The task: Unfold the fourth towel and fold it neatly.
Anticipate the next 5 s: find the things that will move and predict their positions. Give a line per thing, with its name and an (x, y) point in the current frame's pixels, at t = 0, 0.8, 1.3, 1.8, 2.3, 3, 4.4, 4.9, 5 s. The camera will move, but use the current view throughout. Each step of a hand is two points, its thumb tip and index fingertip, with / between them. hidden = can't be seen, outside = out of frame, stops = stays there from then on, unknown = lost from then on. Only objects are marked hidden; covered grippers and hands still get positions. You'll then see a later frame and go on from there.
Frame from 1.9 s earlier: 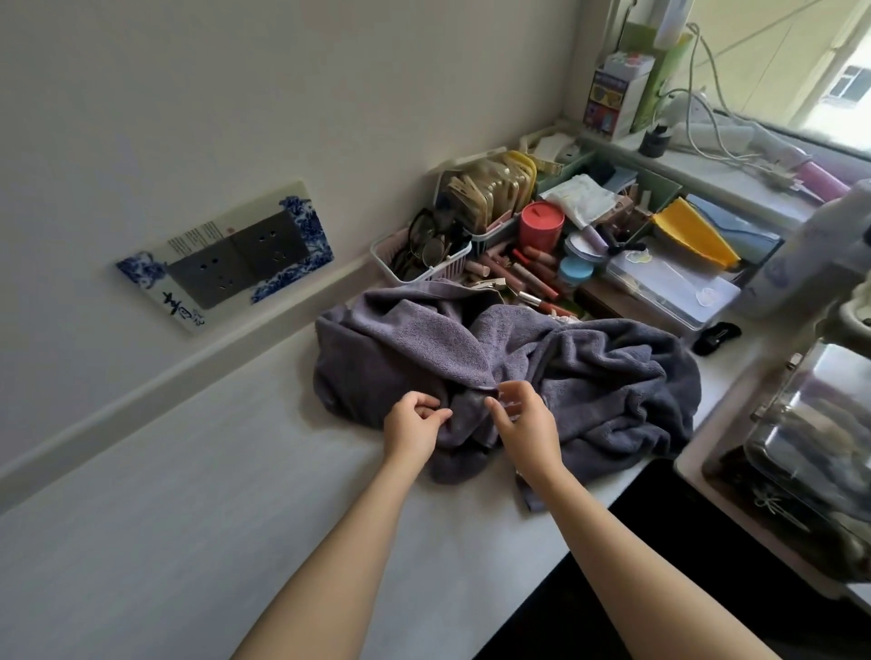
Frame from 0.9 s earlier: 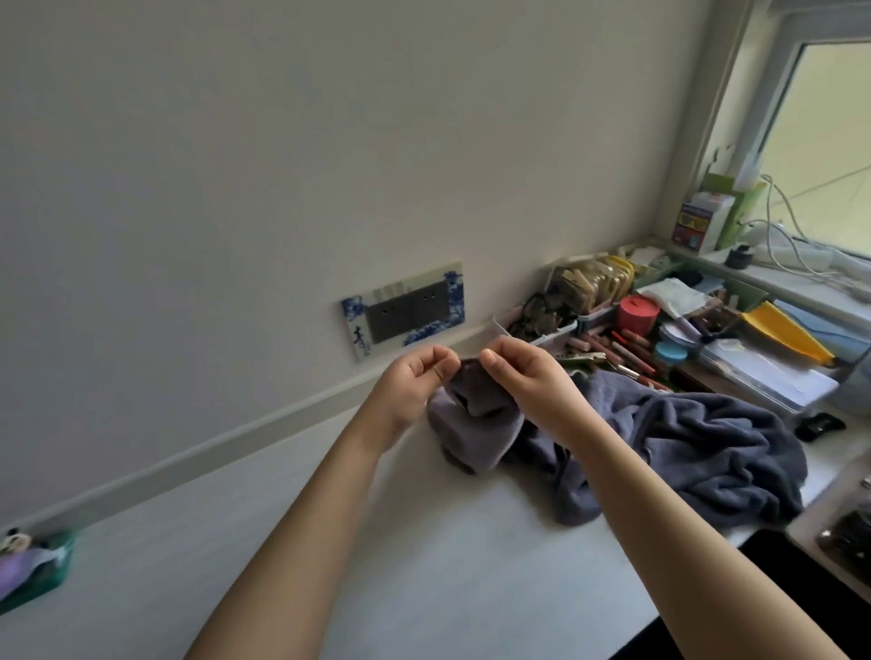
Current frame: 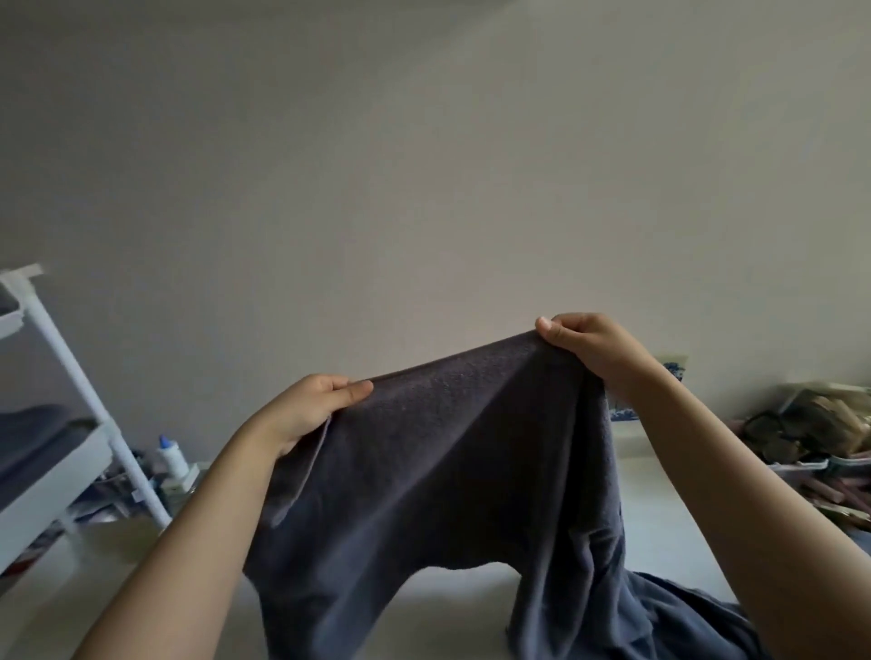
gray-purple towel: (476, 483) (563, 441) (500, 538) (473, 582) (450, 595) (432, 619) (432, 619) (482, 609) (482, 607)
left hand: (374, 384)/(380, 403) (337, 379)/(343, 381) (336, 611)/(340, 627) (312, 643)/outside (317, 656)/outside outside/(314, 636) (575, 595)/(558, 568) (563, 574)/(555, 559) (559, 568)/(551, 569)
right hand: (533, 320)/(557, 353) (543, 365)/(551, 383) (519, 570)/(547, 595) (488, 647)/outside outside outside (665, 651)/(676, 642) (684, 612)/(710, 592) (686, 603)/(707, 597)

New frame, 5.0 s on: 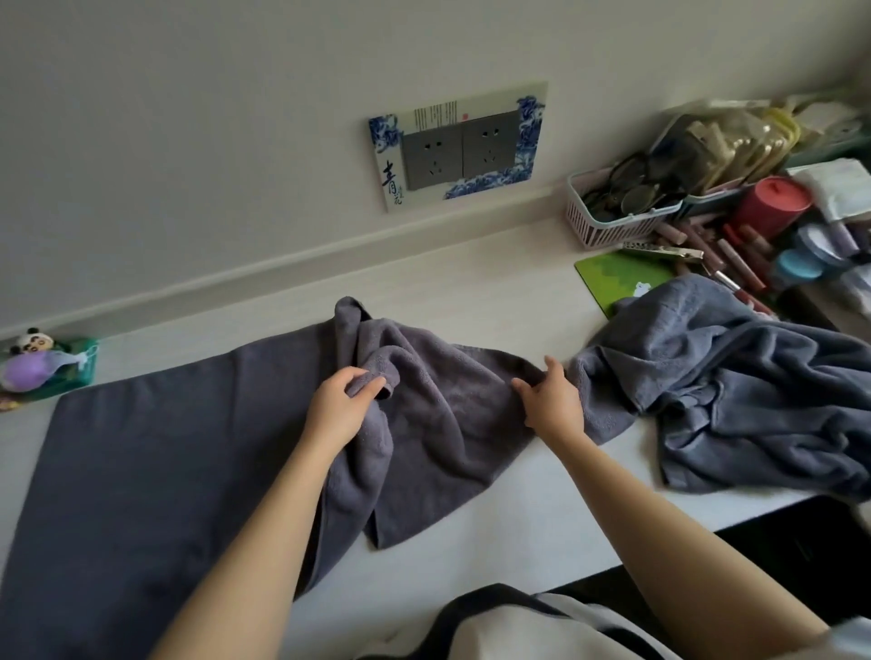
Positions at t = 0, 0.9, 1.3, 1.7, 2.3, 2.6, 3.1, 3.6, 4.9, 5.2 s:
gray-purple towel: (272, 449) (292, 422) (406, 414) (436, 367) (459, 369) (486, 364) (609, 320) outside (320, 506) (149, 526)
left hand: (382, 378)/(375, 379) (519, 305)/(527, 270) (476, 238)/(481, 256) (535, 222)/(526, 231) (532, 179)/(539, 217) (556, 178)/(557, 189) (611, 53)/(621, 63) outside (343, 178)/(376, 187) (135, 263)/(163, 279)
right hand: (512, 376)/(536, 364) (514, 293)/(515, 304) (531, 330)/(536, 351) (550, 219)/(554, 231) (582, 226)/(544, 251) (605, 230)/(577, 258) (761, 307)/(706, 318) outside (486, 294)/(454, 323) (183, 397)/(168, 424)

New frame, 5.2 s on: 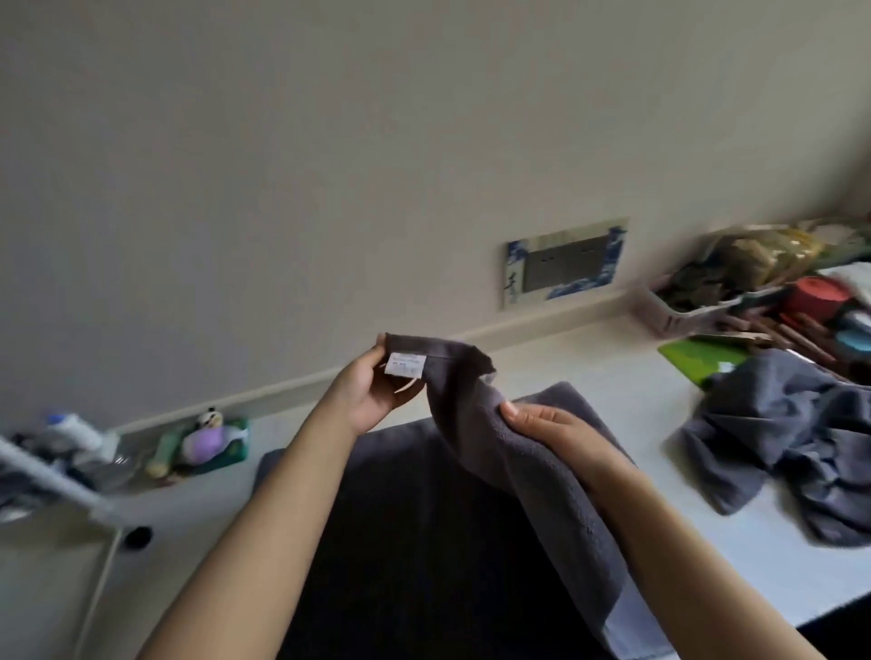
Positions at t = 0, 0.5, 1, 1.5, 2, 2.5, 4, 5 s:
gray-purple towel: (476, 517) (485, 514) (477, 528) (446, 572) (429, 546) (360, 579) (331, 585) (355, 544)
left hand: (387, 335)/(409, 346) (331, 433)/(342, 444) (323, 558)/(339, 573) (340, 609)/(336, 628) (329, 624)/(340, 637) outside outside (124, 624)/(129, 632)
right hand: (500, 412)/(488, 433) (392, 513)/(395, 543) (359, 560)/(349, 570) (321, 547)/(309, 547) (323, 495)/(323, 487) (245, 524)/(251, 523) (247, 466)/(266, 448) (301, 390)/(312, 395)

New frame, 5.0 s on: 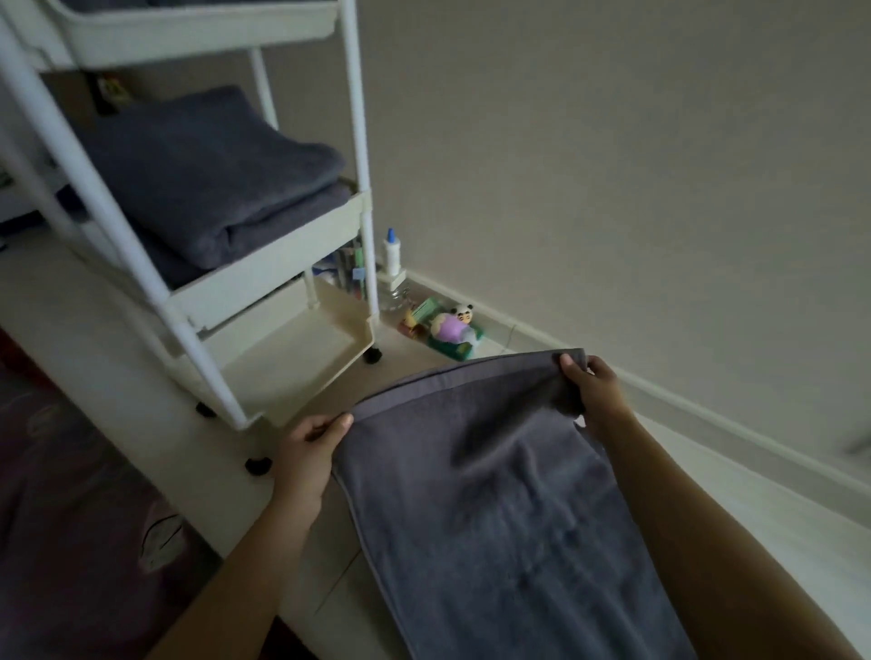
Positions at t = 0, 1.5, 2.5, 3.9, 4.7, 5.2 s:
gray-purple towel: (510, 524) outside (660, 640) (624, 623) stops
left hand: (348, 414)/(346, 421) outside (524, 498)/(532, 495) (477, 550)/(467, 574) (511, 655)/(497, 632) outside/(486, 658)
right hand: (559, 356)/(563, 367) outside outside outside outside outside

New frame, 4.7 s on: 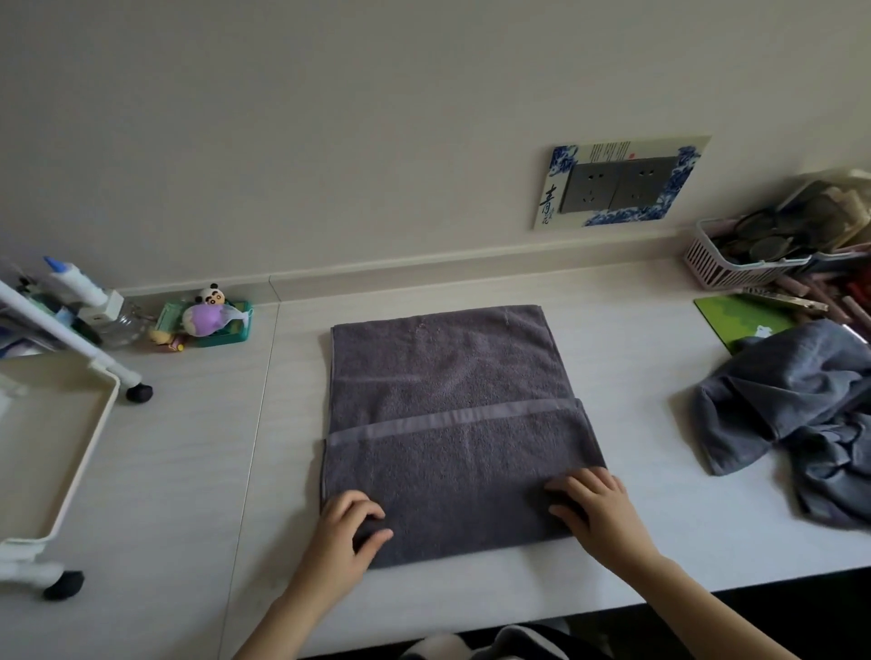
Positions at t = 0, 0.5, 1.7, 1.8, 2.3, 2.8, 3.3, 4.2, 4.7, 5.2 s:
gray-purple towel: (453, 435) (453, 434) (444, 427) (445, 428) (439, 389) (433, 396) (439, 427) (439, 427) (436, 429) (439, 443)
left hand: (389, 520)/(379, 515) (385, 559)/(380, 538) (364, 382)/(353, 372) (366, 381)/(357, 368) (353, 349)/(336, 348) (353, 432)/(336, 419) (415, 387)/(413, 367) (388, 480)/(390, 448) (373, 438)/(380, 425) (372, 455)/(372, 461)
right hand: (552, 501)/(550, 483) (559, 527)/(554, 511) (509, 359)/(517, 349) (510, 354)/(517, 345) (519, 325)/(529, 321) (541, 399)/(550, 391) (481, 394)/(481, 382) (472, 461)/(463, 429) (500, 423)/(494, 414) (486, 458)/(489, 458)

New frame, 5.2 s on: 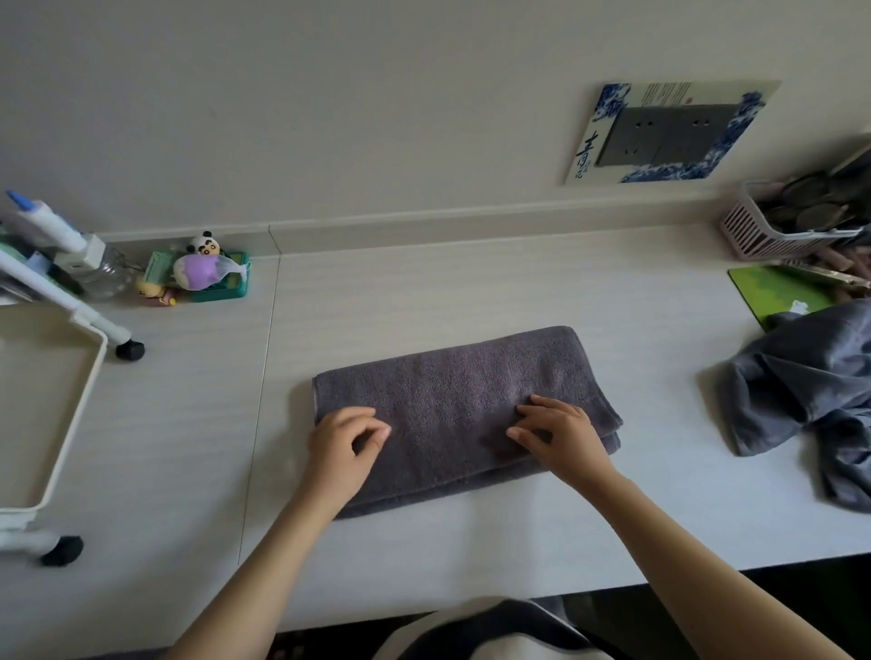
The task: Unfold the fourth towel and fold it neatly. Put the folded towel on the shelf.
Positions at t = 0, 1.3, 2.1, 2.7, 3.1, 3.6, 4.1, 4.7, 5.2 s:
gray-purple towel: (457, 415) (565, 400) (555, 400) (542, 408) (448, 385) (150, 377) outside outside outside
left hand: (389, 428)/(387, 433) (590, 344)/(542, 324) (561, 379)/(530, 347) (534, 392)/(510, 407) (429, 397)/(405, 389) (87, 385)/outside outside outside outside
right hand: (508, 433)/(510, 433) (623, 315)/(586, 349) (599, 389)/(604, 371) (569, 386)/(565, 407) (486, 357)/(468, 366) (177, 316)/(190, 328) outside outside outside

